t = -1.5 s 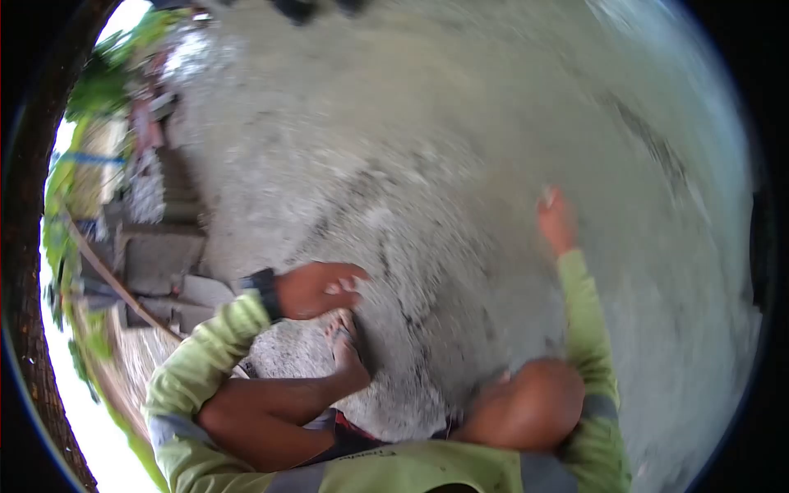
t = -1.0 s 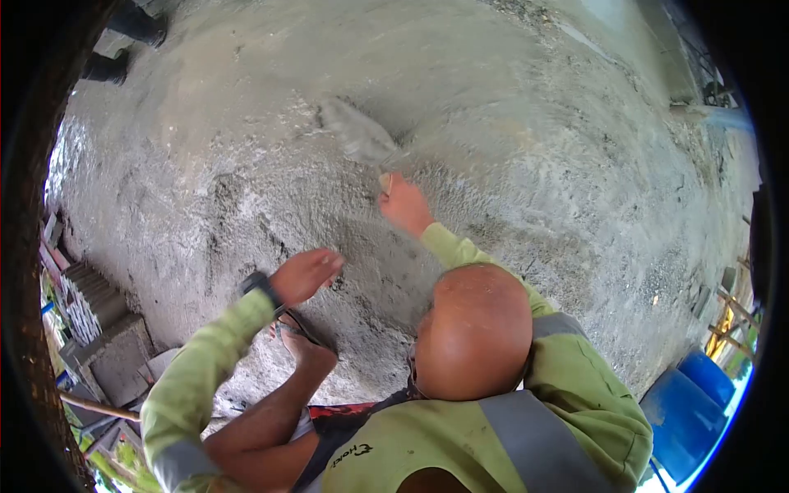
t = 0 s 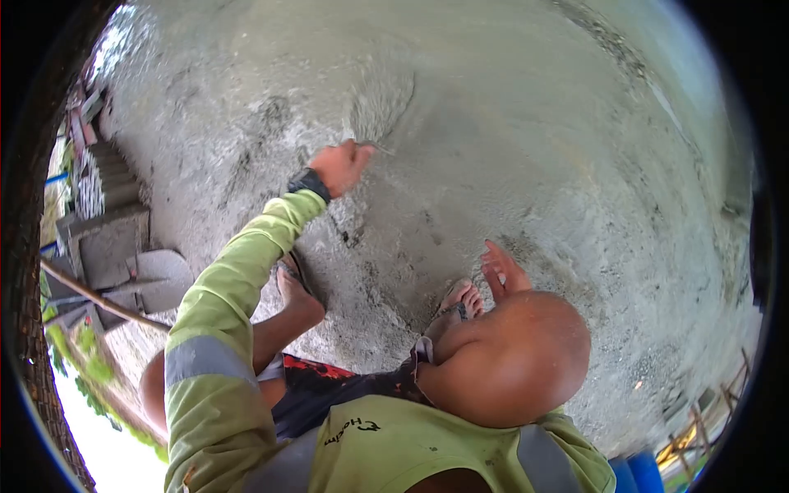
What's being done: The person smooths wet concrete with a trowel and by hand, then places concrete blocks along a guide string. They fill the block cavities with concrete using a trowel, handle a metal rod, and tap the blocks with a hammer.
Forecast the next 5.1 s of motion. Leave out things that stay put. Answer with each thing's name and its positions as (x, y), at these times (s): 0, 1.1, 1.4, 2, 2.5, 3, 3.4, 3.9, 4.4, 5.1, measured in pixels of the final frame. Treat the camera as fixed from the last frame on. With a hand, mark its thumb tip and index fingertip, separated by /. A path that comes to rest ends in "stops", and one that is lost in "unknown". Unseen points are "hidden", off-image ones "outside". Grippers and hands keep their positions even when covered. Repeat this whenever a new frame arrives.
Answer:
pointed steel trowel with wooden handle: (376, 121) (304, 169) (365, 208) (413, 154) (382, 103) (282, 156) (223, 211) (195, 276) (219, 141) (213, 110)
left hand: (373, 151)/(352, 158) (272, 191)/(261, 185) (350, 225)/(335, 215) (371, 177)/(358, 179) (235, 245)/(243, 230) (200, 288)/(203, 281) (215, 268)/(218, 261) (221, 278)/(226, 275) (200, 251)/(207, 250) (112, 187)/(117, 184)
right hand: (486, 270)/(489, 245) (477, 235)/(469, 221) (467, 243)/(458, 230) (459, 230)/(455, 221) (400, 131)/(409, 118) (295, 135)/(319, 135) (234, 199)/(250, 193) (210, 269)/(219, 263) (237, 143)/(248, 142) (222, 126)/(240, 130)

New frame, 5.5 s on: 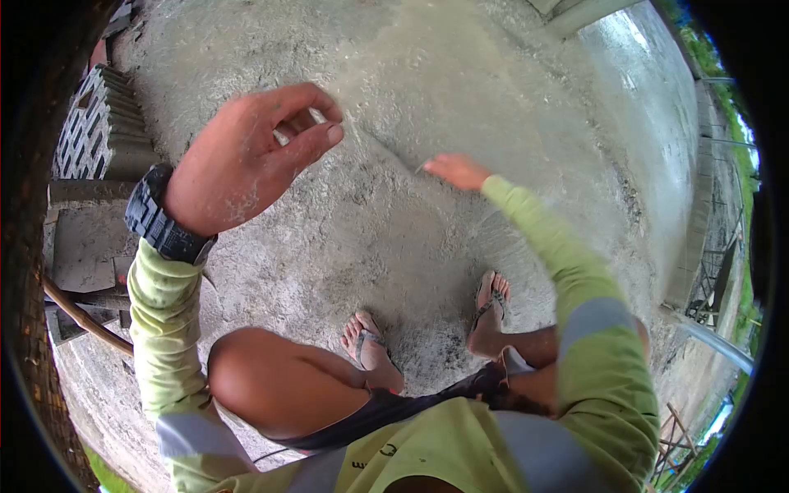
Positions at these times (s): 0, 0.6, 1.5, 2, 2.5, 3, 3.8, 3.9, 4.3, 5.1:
pointed steel trowel with wooden handle: (397, 155) (461, 217) (557, 157) (544, 127) (513, 92) (546, 176) (508, 179) (531, 207) (520, 194) (480, 183)
left hand: (331, 132)/(331, 125) (382, 270)/(371, 256) (373, 269)/(369, 255) (397, 272)/(395, 258) (392, 271)/(387, 259) (370, 284)/(366, 271) (398, 282)/(394, 267) (391, 281)/(388, 266) (409, 278)/(397, 265) (396, 274)/(388, 260)
right hand: (427, 168)/(437, 156) (497, 207)/(492, 192) (584, 180)/(586, 174) (542, 143)/(548, 141) (512, 117)/(515, 114) (532, 196)/(538, 196) (498, 221)/(501, 223) (518, 224)/(522, 225) (511, 228)/(508, 233) (442, 199)/(441, 219)

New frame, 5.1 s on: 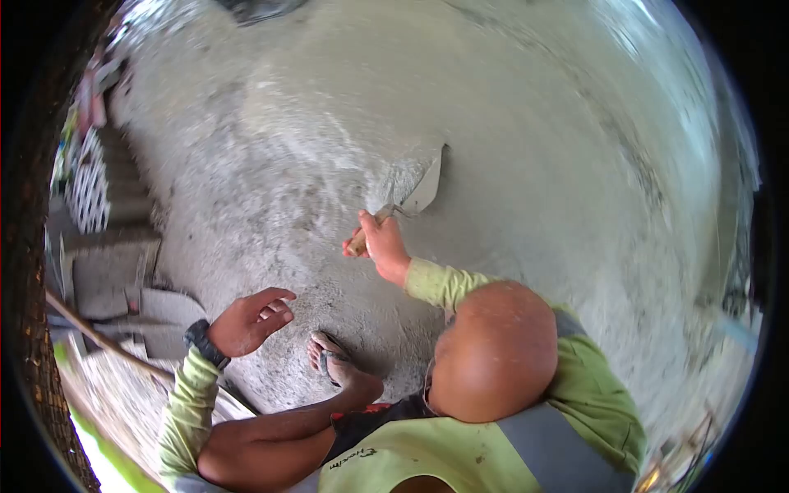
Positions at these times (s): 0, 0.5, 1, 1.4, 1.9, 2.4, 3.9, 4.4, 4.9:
pointed steel trowel with wooden handle: (412, 195) (385, 177) (142, 121) (187, 177) (187, 143) (140, 145) (208, 56) (228, 48) (281, 75)
left hand: (286, 313)/(288, 297) (285, 307)/(286, 295) (164, 170)/(196, 166) (190, 200)/(199, 208) (209, 164)/(200, 169) (158, 152)/(153, 157) (219, 79)/(214, 76) (230, 83)/(227, 76) (259, 118)/(258, 106)
right hand: (365, 222)/(366, 244) (417, 225)/(424, 212) (171, 155)/(188, 188) (336, 125)/(336, 123) (451, 171)/(452, 172) (466, 152)/(467, 148) (430, 161)/(429, 154) (404, 157)/(406, 151) (411, 168)/(409, 160)

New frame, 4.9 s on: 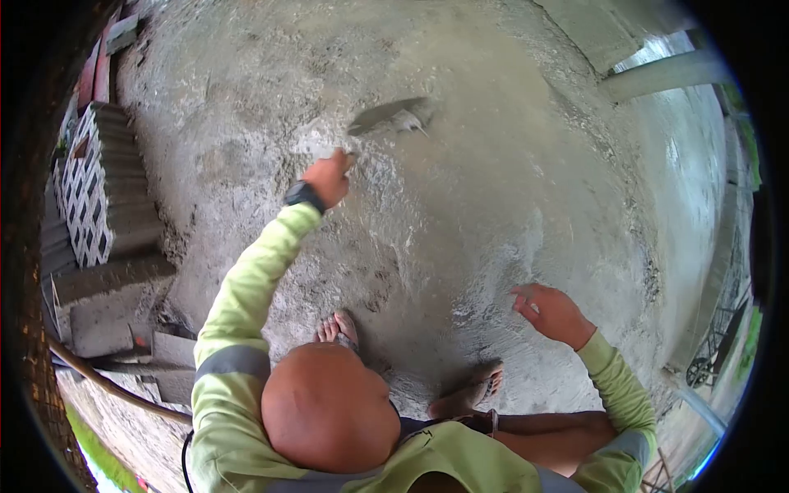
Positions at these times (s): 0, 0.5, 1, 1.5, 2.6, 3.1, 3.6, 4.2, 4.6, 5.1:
pointed steel trowel with wooden handle: (372, 124) (329, 151) (268, 191) (190, 277) (187, 258) (178, 233) (255, 220) (290, 189) (253, 180) (309, 218)
left hand: (336, 174)/(335, 155) (316, 207)/(307, 191) (289, 243)/(274, 232) (231, 297)/(230, 298) (228, 270)/(227, 273) (218, 246)/(213, 250) (281, 268)/(268, 267) (333, 228)/(319, 228) (291, 217)/(280, 217) (337, 266)/(325, 261)
right hand: (520, 313)/(516, 300) (516, 319)/(512, 306) (512, 325)/(507, 311) (513, 313)/(509, 296) (493, 314)/(488, 297) (500, 306)/(496, 289) (504, 310)/(501, 294) (491, 323)/(486, 307) (502, 312)/(498, 297) (503, 320)/(498, 306)

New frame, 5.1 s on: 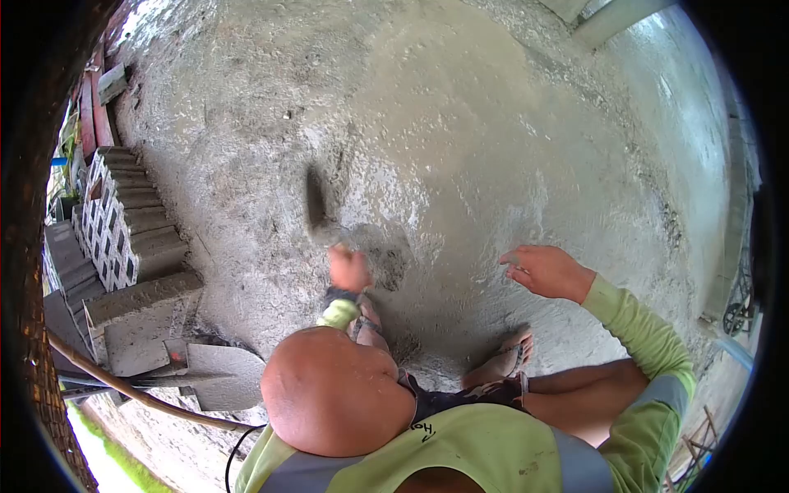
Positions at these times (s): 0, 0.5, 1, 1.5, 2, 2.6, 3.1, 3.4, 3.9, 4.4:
pointed steel trowel with wooden handle: (317, 212) (459, 154) (580, 131) (580, 112) (585, 108) (580, 88) (539, 56) (578, 82) (576, 132) (562, 140)
left hand: (350, 252)/(339, 249) (458, 227)/(452, 203) (416, 223)/(415, 203) (410, 221)/(410, 209) (408, 213)/(407, 204) (380, 215)/(381, 208) (369, 212)/(369, 206) (366, 212)/(368, 205) (387, 197)/(390, 189) (386, 202)/(390, 192)
right hand: (511, 274)/(505, 261) (461, 219)/(455, 235) (584, 145)/(591, 149) (583, 145)/(593, 144) (582, 136)/(593, 137) (575, 114)/(580, 110) (542, 84)/(545, 78) (569, 118)/(573, 109) (567, 168)/(575, 156) (541, 165)/(544, 166)

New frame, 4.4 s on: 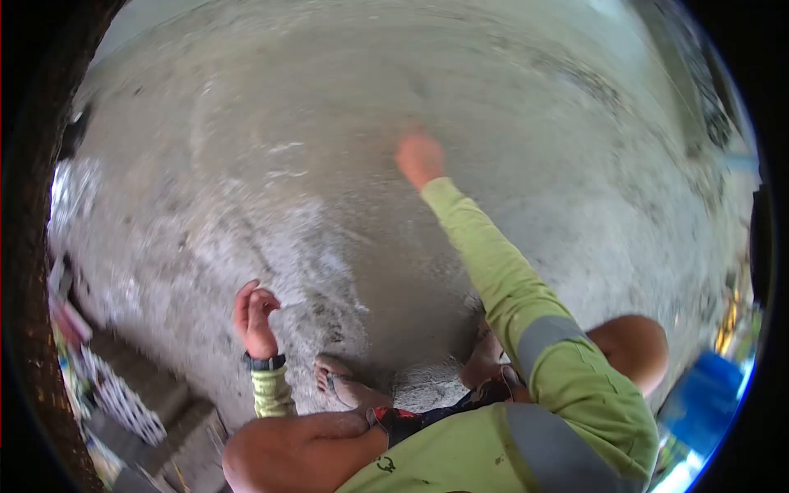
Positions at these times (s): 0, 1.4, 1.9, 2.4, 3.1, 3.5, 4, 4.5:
pointed steel trowel with wooden handle: (402, 99) (336, 318) (153, 366) (34, 284) (98, 254) (185, 265) (174, 93) (220, 115)
left hand: (254, 297)/(256, 283) outside (127, 480)/(136, 479) unknown
right hand: (395, 141)/(402, 138) (435, 469)/(480, 428) (195, 474)/(242, 468) (30, 329)/(54, 364) (70, 266)/(85, 294) (163, 243)/(162, 258) (140, 112)/(153, 115) (200, 126)/(197, 150)

